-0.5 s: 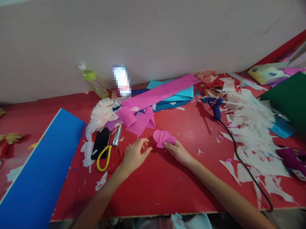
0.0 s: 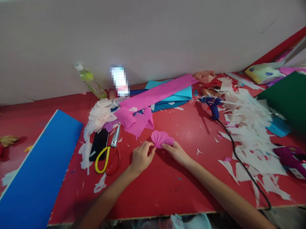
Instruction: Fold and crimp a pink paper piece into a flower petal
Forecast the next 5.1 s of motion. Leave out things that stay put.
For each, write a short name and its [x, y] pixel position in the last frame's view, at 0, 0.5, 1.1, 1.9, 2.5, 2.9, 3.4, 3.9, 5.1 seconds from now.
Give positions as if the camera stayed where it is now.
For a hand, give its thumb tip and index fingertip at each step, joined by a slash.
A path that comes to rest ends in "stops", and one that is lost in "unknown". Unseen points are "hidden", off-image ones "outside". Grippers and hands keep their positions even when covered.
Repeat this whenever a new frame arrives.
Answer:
right hand: [161, 144]/[160, 146] [163, 143]/[162, 139] [160, 147]/[159, 147] [164, 144]/[163, 146] [167, 143]/[167, 146] [169, 142]/[168, 145] [166, 144]/[163, 146] [166, 144]/[166, 147] [178, 131]/[161, 132]

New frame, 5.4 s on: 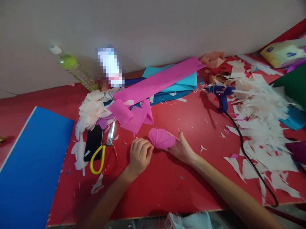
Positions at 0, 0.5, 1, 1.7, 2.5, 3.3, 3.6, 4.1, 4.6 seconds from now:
pink crimped paper petal: [161, 139] [163, 139] [161, 139] [159, 142] [157, 144] [160, 143] stops
right hand: [179, 129]/[157, 130] [177, 130]/[158, 132] [177, 132]/[157, 132] [176, 138]/[158, 131] [176, 142]/[158, 131] [179, 132]/[158, 130] [179, 132]/[158, 130] [180, 130]/[158, 130] [181, 129]/[158, 130]

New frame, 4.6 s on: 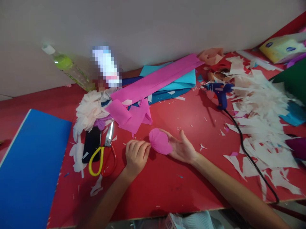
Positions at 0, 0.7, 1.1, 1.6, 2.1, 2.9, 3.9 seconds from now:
right hand: [180, 128]/[157, 130] [179, 127]/[156, 131] [180, 127]/[157, 129] [180, 128]/[158, 129] [179, 129]/[156, 131] [178, 129]/[157, 129] [163, 144]/[157, 138]

